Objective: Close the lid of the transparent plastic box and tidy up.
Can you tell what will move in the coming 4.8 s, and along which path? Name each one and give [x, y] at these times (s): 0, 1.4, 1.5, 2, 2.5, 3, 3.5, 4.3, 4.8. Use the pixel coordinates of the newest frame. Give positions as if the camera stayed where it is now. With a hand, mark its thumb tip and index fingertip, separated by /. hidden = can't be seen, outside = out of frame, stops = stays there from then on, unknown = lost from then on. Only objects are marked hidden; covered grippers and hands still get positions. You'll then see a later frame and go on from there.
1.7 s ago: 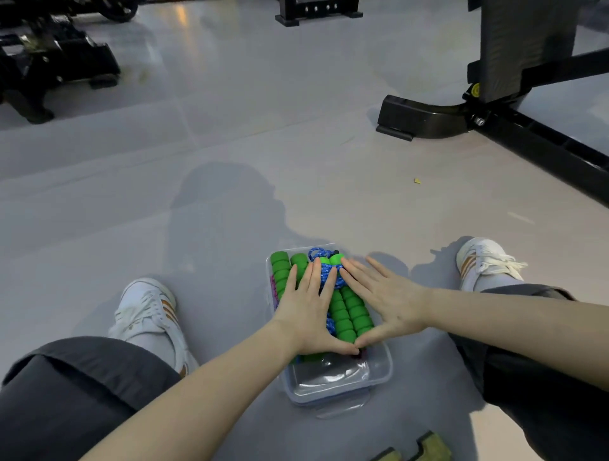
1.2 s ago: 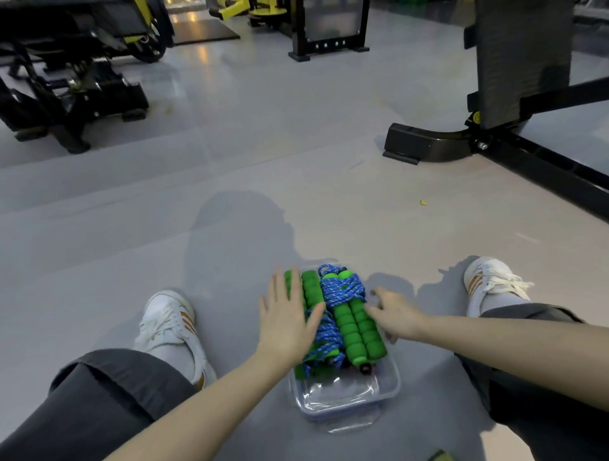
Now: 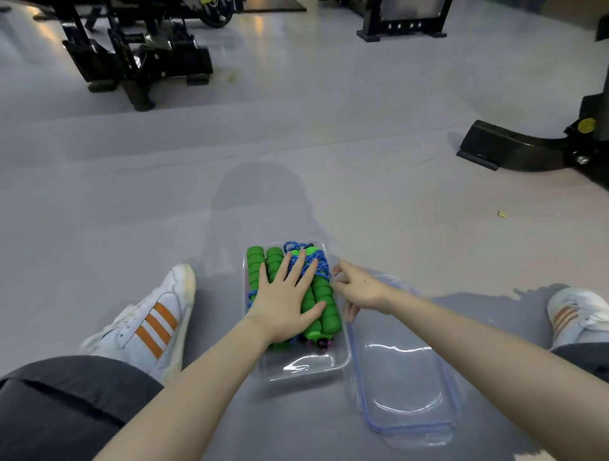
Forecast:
transparent plastic box with jump ropes: [295, 312] [335, 319] [335, 319] [335, 319] [335, 319] [335, 319] [334, 319] [371, 329] [369, 325]
clear lid with blue rim: [398, 359] [351, 261] [349, 280] [342, 320] [340, 313] [338, 305] [338, 310] [377, 318] [377, 313]
left hand: [326, 301]/[315, 256] [279, 262]/[271, 240] [262, 255]/[254, 237] [352, 303]/[342, 259] [354, 295]/[347, 256] [357, 283]/[345, 252] [356, 262]/[341, 239] [372, 305]/[356, 283] [405, 291]/[392, 260]
right hand: [334, 280]/[333, 279] [394, 274]/[384, 268] [380, 316]/[367, 312] [365, 378]/[375, 361] [381, 284]/[395, 258] [370, 268]/[381, 254] [368, 278]/[380, 260] [415, 293]/[446, 277] [407, 283]/[431, 261]

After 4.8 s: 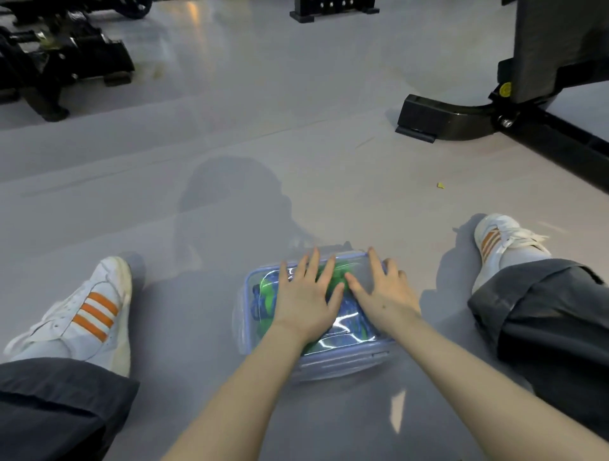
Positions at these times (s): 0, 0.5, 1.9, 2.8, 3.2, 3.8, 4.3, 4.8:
transparent plastic box with jump ropes: [320, 318] [323, 319] [338, 339] [348, 338] [325, 333] [332, 311] [319, 314] [345, 349]
clear lid with blue rim: [319, 308] [321, 310] [339, 332] [349, 330] [325, 330] [331, 305] [319, 308] [346, 345]
left hand: [343, 281]/[331, 250] [318, 284]/[302, 251] [325, 288]/[305, 278] [329, 255]/[316, 264] [263, 282]/[250, 294] [317, 267]/[310, 254] [293, 282]/[287, 294] [348, 268]/[339, 247]
right hand: [348, 271]/[370, 244] [326, 270]/[325, 246] [339, 262]/[342, 243] [339, 251]/[332, 251] [355, 279]/[357, 273] [328, 252]/[334, 268] [344, 254]/[346, 256] [351, 263]/[345, 262]

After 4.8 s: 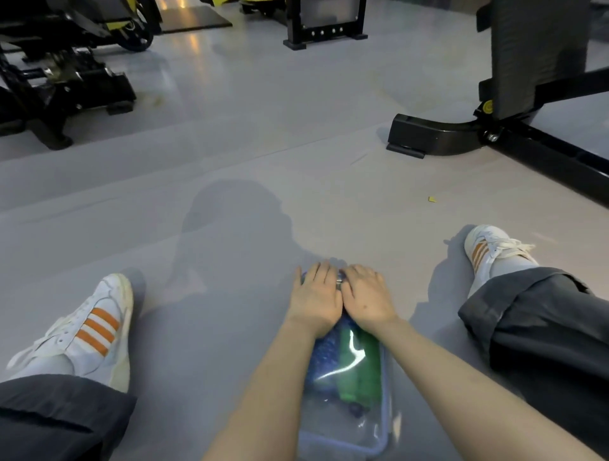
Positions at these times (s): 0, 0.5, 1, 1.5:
transparent plastic box with jump ropes: [343, 366] [347, 364] [316, 359] [318, 324]
clear lid with blue rim: [343, 361] [347, 359] [316, 353] [318, 318]
left hand: [341, 285]/[334, 264] [327, 283]/[318, 290] [251, 324]/[237, 327] [276, 299]/[249, 321]
right hand: [344, 279]/[340, 278] [339, 274]/[333, 262] [387, 342]/[399, 340] [377, 294]/[385, 284]

